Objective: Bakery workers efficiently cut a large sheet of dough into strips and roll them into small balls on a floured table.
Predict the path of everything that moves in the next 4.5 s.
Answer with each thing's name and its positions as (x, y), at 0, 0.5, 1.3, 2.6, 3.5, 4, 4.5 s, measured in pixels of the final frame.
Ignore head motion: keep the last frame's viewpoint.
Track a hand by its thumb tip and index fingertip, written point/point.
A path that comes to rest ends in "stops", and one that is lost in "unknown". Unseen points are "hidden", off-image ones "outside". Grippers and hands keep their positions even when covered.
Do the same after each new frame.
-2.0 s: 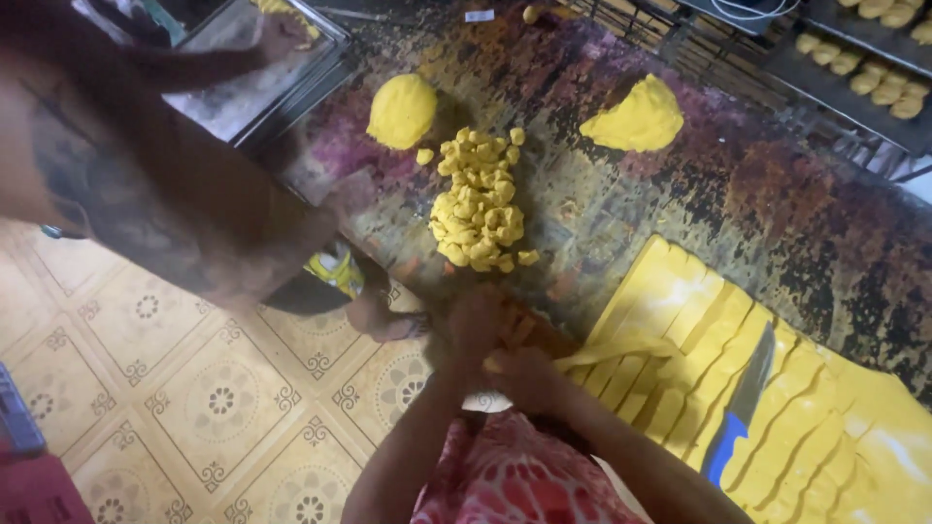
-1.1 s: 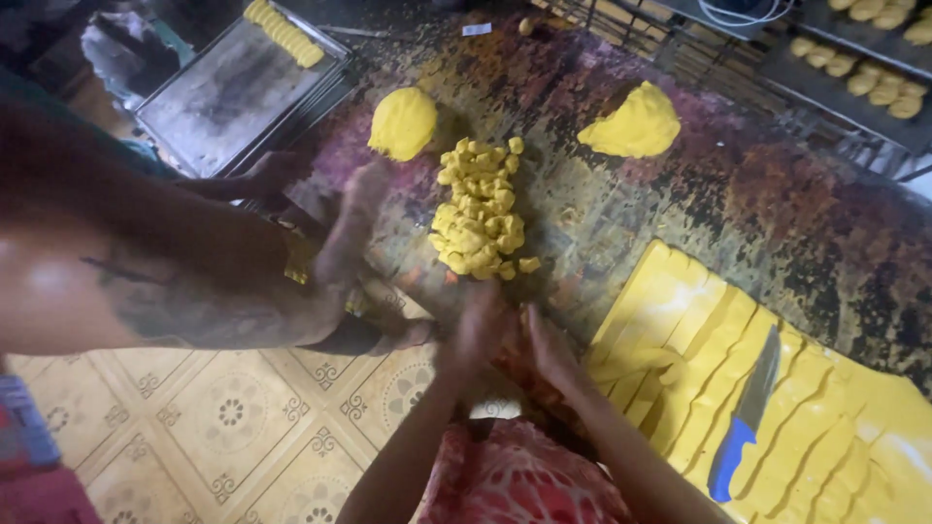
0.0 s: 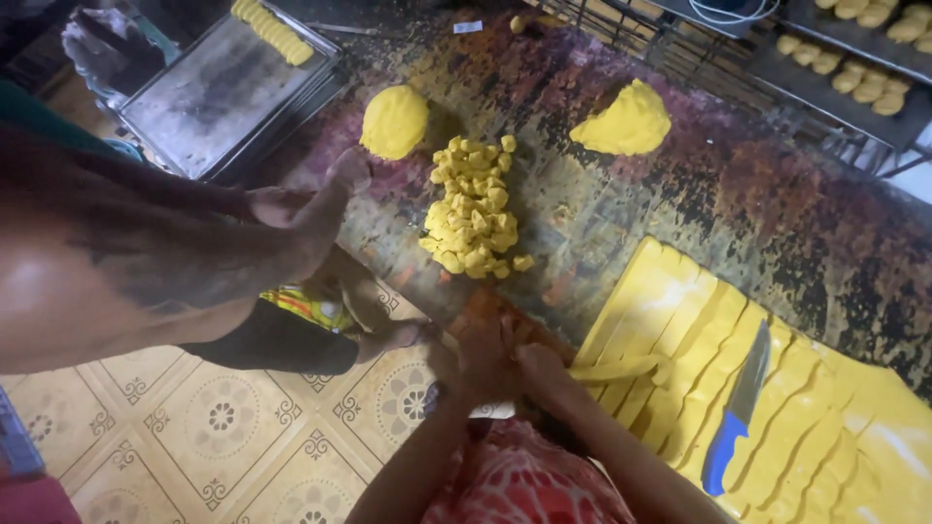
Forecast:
left hand: (512, 322)/(501, 329) (517, 356)/(510, 357) (518, 347)/(515, 320) (498, 303)/(502, 315) (503, 352)/(498, 346) (491, 326)/(474, 299) (500, 337)/(486, 358)
right hand: (506, 374)/(516, 365) (525, 373)/(520, 340) (538, 372)/(528, 349) (524, 343)/(516, 310) (521, 362)/(498, 333) (507, 344)/(507, 333) (487, 365)/(491, 338)

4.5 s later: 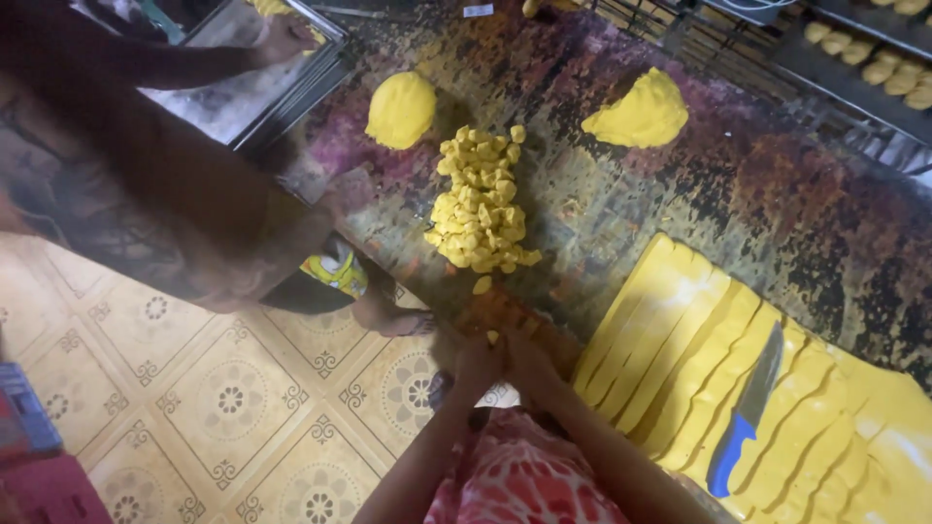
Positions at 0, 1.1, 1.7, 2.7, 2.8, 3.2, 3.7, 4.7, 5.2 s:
blue-handled knife: (746, 410) (746, 410) (746, 410) (746, 410) (746, 410) (759, 396) (861, 464) (842, 487) (842, 487)
long yellow dough strip: (620, 303) (620, 303) (620, 303) (620, 303) (620, 303) (620, 303) (620, 303) (628, 382) (699, 380)
left hand: (507, 336)/(492, 357) (516, 363)/(504, 347) (529, 377)/(513, 317) (480, 328)/(470, 298) (478, 314)/(468, 278) (695, 330)/(703, 309) (750, 348)/(750, 333) (516, 346)/(515, 345) (559, 361)/(549, 382)
right hand: (493, 365)/(497, 337) (522, 365)/(507, 337) (509, 359)/(511, 330) (551, 352)/(557, 336) (581, 357)/(590, 348) (747, 433)/(787, 422) (842, 490)/(884, 479) (696, 416)/(710, 394) (555, 401)/(565, 388)

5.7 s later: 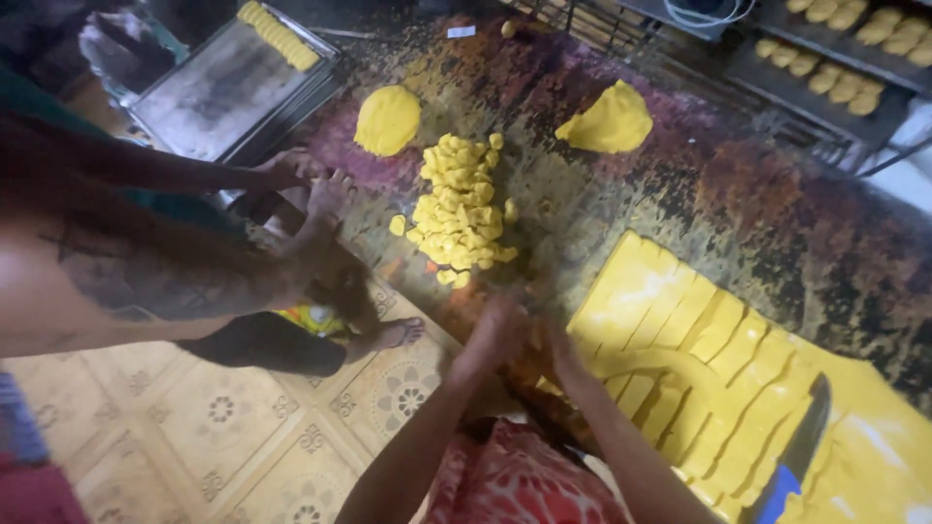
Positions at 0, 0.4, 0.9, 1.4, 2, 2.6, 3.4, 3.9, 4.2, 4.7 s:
left hand: (524, 329)/(524, 311) (518, 340)/(506, 355) (525, 318)/(514, 323) (521, 294)/(510, 293) (536, 305)/(525, 329) (544, 334)/(531, 345) (529, 321)/(517, 343) (548, 355)/(533, 342) (536, 304)/(523, 315) (559, 341)/(549, 355)
right hand: (523, 318)/(513, 322) (514, 370)/(524, 363) (505, 377)/(517, 312) (509, 352)/(510, 343) (521, 368)/(530, 361) (545, 364)/(547, 355) (552, 353)/(548, 359) (558, 369)/(552, 335) (539, 374)/(544, 371) (558, 370)/(559, 356)

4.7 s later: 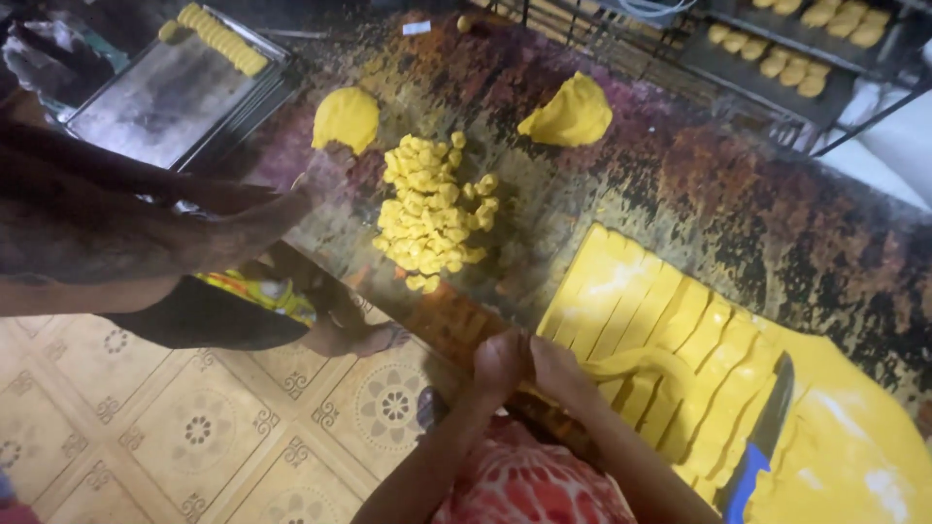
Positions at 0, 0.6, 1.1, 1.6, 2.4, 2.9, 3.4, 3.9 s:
long yellow dough strip: (629, 361) (629, 373) (622, 386) (623, 381) (616, 378) (603, 379) (535, 379) hidden
left hand: (527, 341)/(518, 357) (516, 358)/(518, 359) (506, 304)/(487, 280) (510, 331)/(506, 323) (512, 300)/(499, 318) (523, 344)/(513, 359) (505, 315)/(495, 296) (498, 313)/(493, 326)
right hand: (528, 371)/(529, 357) (526, 373)/(518, 344) (515, 327)/(520, 327) (525, 379)/(525, 380) (514, 366)/(513, 364) (537, 377)/(524, 349) (521, 300)/(513, 310) (514, 366)/(510, 344)

